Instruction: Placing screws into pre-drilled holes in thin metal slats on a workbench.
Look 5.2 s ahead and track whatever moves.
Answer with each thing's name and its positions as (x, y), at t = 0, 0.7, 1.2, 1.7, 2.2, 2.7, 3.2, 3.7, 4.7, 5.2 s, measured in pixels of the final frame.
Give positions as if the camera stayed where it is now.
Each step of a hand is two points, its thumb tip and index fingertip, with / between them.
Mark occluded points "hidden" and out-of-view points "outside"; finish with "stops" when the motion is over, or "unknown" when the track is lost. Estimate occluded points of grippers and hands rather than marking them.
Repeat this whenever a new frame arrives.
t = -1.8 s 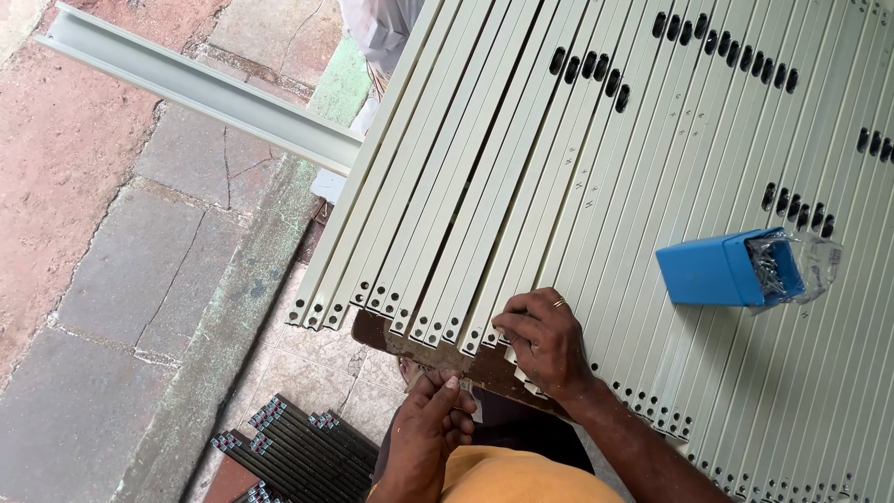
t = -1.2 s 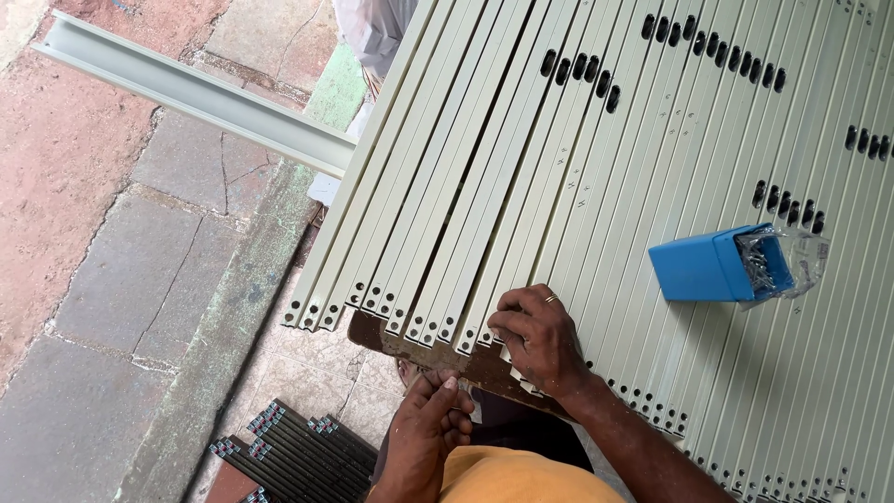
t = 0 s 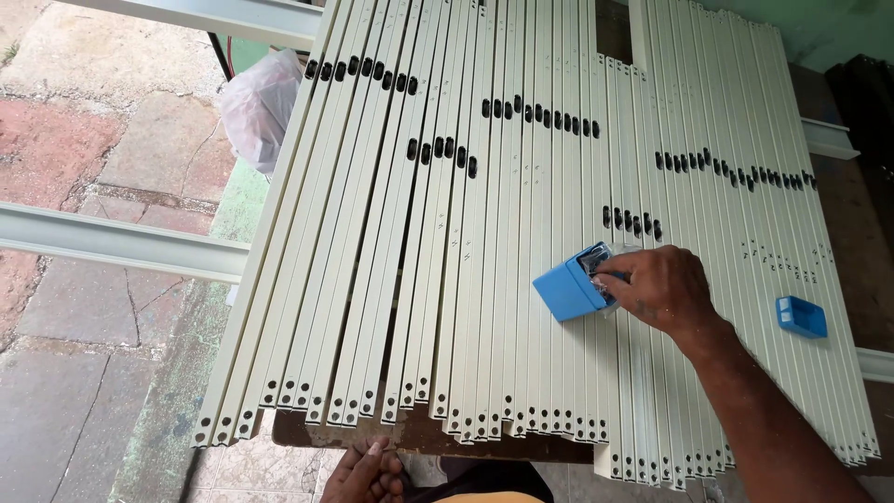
bunch of silver screws: hidden hidden (593, 271) (609, 257) (568, 321) (450, 402) (446, 416) (393, 434) (239, 463) (233, 467)
silver screw: hidden hidden hidden hidden hidden (579, 341) (579, 341) (578, 355) (417, 401) (393, 399)
left hand: (374, 444)/(384, 442) (372, 445)/(382, 441) (373, 443)/(383, 438) (375, 441)/(384, 435) (421, 380)/(447, 378) (437, 375)/(460, 370) (443, 384)/(464, 383) (398, 407)/(400, 397) (259, 417)/(261, 427) (248, 430)/(258, 430)
right hand: (599, 284)/(605, 273) (611, 292)/(618, 278) (599, 293)/(601, 274) (608, 271)/(604, 250) (580, 330)/(567, 310) (465, 412)/(455, 376) (461, 404)/(464, 385) (564, 367)/(586, 364) (431, 412)/(433, 405) (406, 405)/(406, 397)

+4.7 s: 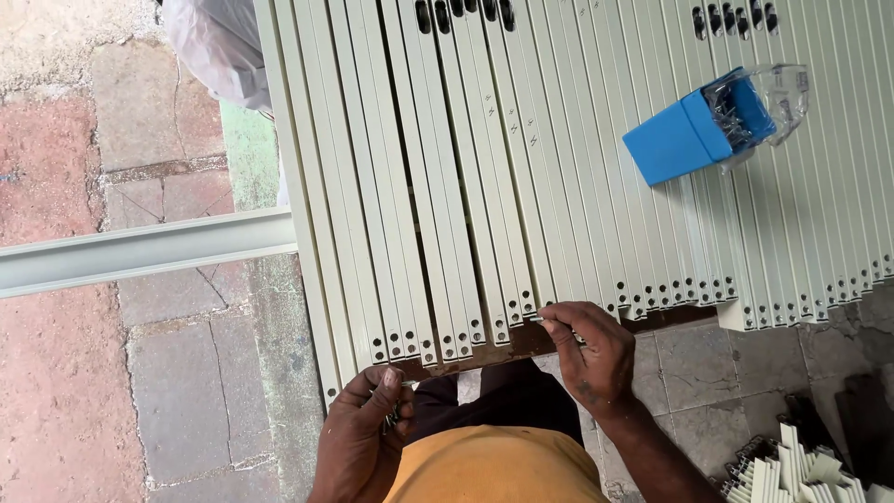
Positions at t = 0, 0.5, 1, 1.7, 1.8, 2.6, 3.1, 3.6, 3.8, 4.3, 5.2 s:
bunch of silver screws: (393, 416) (387, 419) (390, 429) (389, 423) (389, 423) (387, 423) (422, 425) (425, 410) (416, 408) (412, 405) (420, 407)
silver screw: (541, 320) (511, 323) (505, 325) (498, 327) (498, 327) (496, 328) hidden hidden hidden hidden hidden
silver screw: hidden hidden (411, 385) (406, 376) (406, 376) (404, 378) (441, 388) (475, 348) (500, 326) (487, 325) hidden
left hand: (390, 374)/(395, 381) (385, 386)/(393, 382) (395, 386)/(402, 389) (396, 386)/(403, 376) (396, 386)/(403, 376) (394, 385)/(403, 375) (432, 378)/(447, 396) (424, 370)/(449, 371) (411, 377)/(431, 365) (398, 374)/(424, 368) (466, 401)/(471, 416)
right hand: (549, 318)/(548, 311) (517, 317)/(515, 310) (513, 322)/(512, 311) (510, 324)/(509, 315) (510, 324)/(508, 316) (507, 324)/(506, 315) (452, 393)/(447, 382) (493, 355)/(489, 350) (507, 324)/(507, 317) (492, 331)/(490, 317) (473, 395)/(470, 389)

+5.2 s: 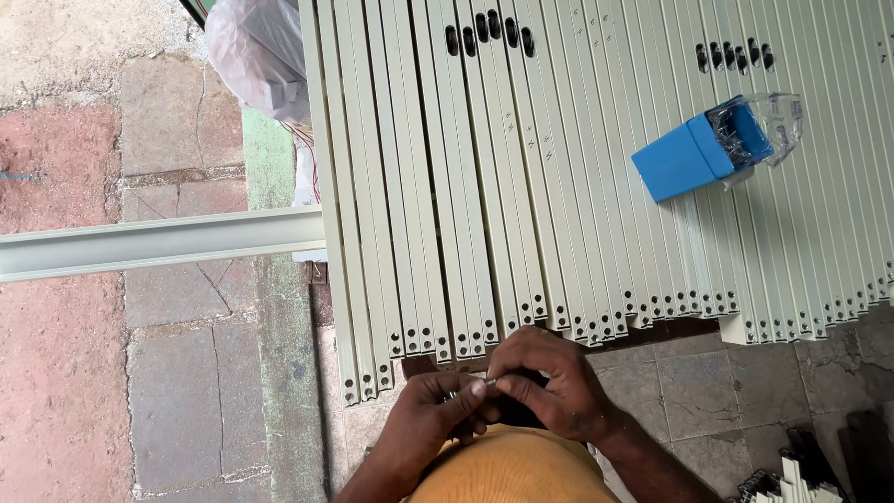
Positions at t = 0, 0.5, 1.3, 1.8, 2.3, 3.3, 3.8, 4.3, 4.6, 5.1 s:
silver screw: (489, 383) (521, 341) (511, 342) (507, 337) (510, 338) hidden hidden hidden hidden hidden
silver screw: hidden hidden (462, 382) (463, 382) (464, 383) (473, 383) (514, 338) (490, 324) (491, 323) (500, 320)
left hand: (489, 394)/(492, 410) (443, 375)/(458, 370) (444, 370)/(448, 382) (448, 373)/(456, 380) (450, 374)/(456, 381) (456, 371)/(464, 379) (445, 371)/(459, 360) (432, 372)/(447, 366) stops
right hand: (497, 387)/(494, 382) (527, 343)/(526, 335) (518, 342)/(517, 336) (519, 338)/(515, 335) (516, 340)/(516, 334) (487, 390)/(481, 377) (522, 349)/(518, 341) (494, 326)/(492, 319) (496, 325)/(492, 316) (501, 325)/(500, 308)

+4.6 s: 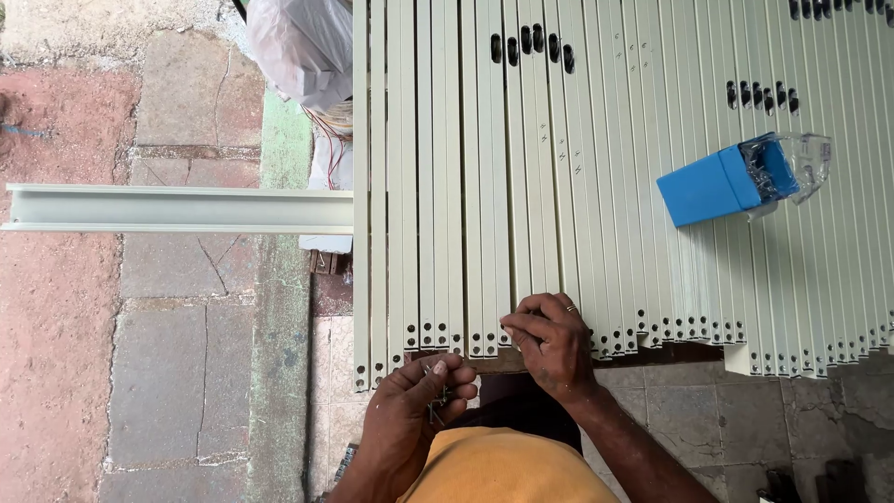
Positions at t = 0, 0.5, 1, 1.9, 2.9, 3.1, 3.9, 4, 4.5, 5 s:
bunch of silver screws: (439, 398) (437, 398) (440, 396) (449, 393) (439, 396) (450, 402) (434, 386) (434, 388) (443, 397) (449, 382)
silver screw: hidden hidden hidden (483, 367) (515, 335) hidden hidden hidden hidden hidden
silver screw: hidden hidden hidden hidden (457, 355) (482, 362) (497, 339) (496, 339) hidden hidden
silver screw: hidden hidden hidden hidden hidden hidden hidden hidden (471, 365) (513, 334)
left hand: (440, 364)/(458, 364) (445, 364)/(456, 367) (446, 363)/(451, 368) (468, 354)/(472, 359) (450, 361)/(450, 358) (469, 361)/(474, 370) (428, 355)/(444, 348) (427, 355)/(445, 349) (451, 353)/(460, 354) (447, 354)/(460, 343)
right hand: (509, 329)/(506, 320) (515, 330)/(516, 313) (510, 328)/(511, 322) (499, 368)/(499, 362) (515, 343)/(513, 329) (500, 362)/(492, 352) (502, 342)/(500, 333) (501, 342)/(498, 333) (489, 368)/(487, 354) (523, 343)/(522, 334)

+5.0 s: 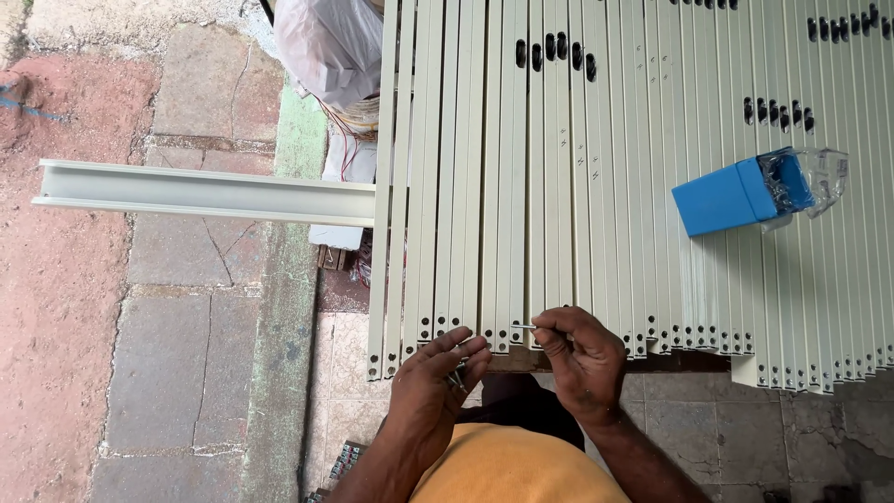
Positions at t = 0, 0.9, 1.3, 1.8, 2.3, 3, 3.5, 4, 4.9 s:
bunch of silver screws: (457, 373) (442, 378) (444, 376) (442, 371) (450, 375) (460, 377) (442, 356) (434, 375) (429, 354)
silver screw: (524, 327) (502, 345) (499, 347) (509, 341) hidden hidden hidden hidden hidden
left hand: (457, 345)/(469, 335) (437, 345)/(454, 337) (438, 345)/(454, 337) (435, 342)/(457, 337) (437, 342)/(466, 338) (481, 342)/(485, 341) (432, 332)/(450, 318) (444, 336)/(449, 325) (420, 333)/(437, 316)
right hand: (534, 337)/(533, 327) (504, 348)/(505, 341) (503, 349)/(502, 344) (509, 347)/(507, 336) (512, 339)/(513, 327) (501, 345)/(499, 333) (503, 329)/(502, 324) (492, 337)/(489, 325) (511, 342)/(511, 333)

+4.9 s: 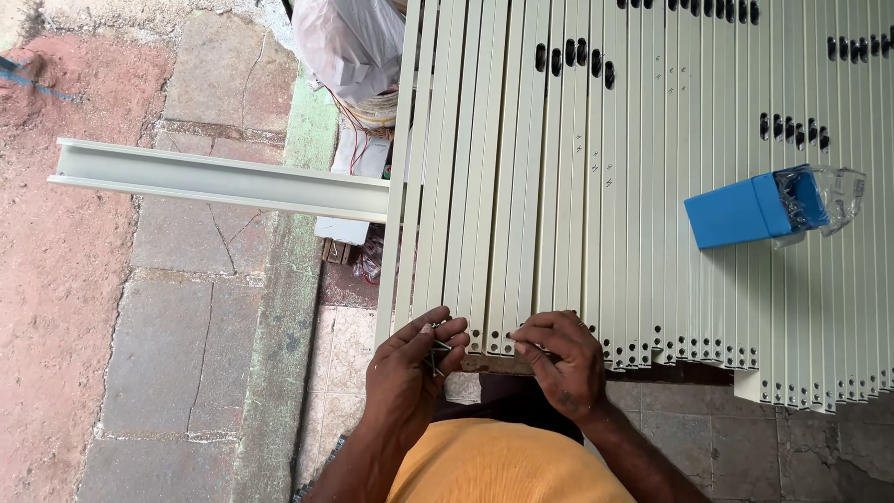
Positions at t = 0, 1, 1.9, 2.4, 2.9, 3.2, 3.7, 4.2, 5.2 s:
bunch of silver screws: (436, 351) (435, 365) stops
silver screw: (513, 340) (495, 340) (494, 349) (500, 346) hidden hidden hidden hidden hidden
left hand: (428, 329)/(445, 313) (432, 326)/(443, 328) stops
right hand: (518, 343)/(518, 334) (501, 353)/(498, 339) (499, 347)/(497, 342) (505, 351)/(507, 343) (497, 344)/(500, 343) (503, 346)/(505, 344) (506, 339)/(502, 337) (502, 342)/(499, 339) (533, 395)/(523, 388)

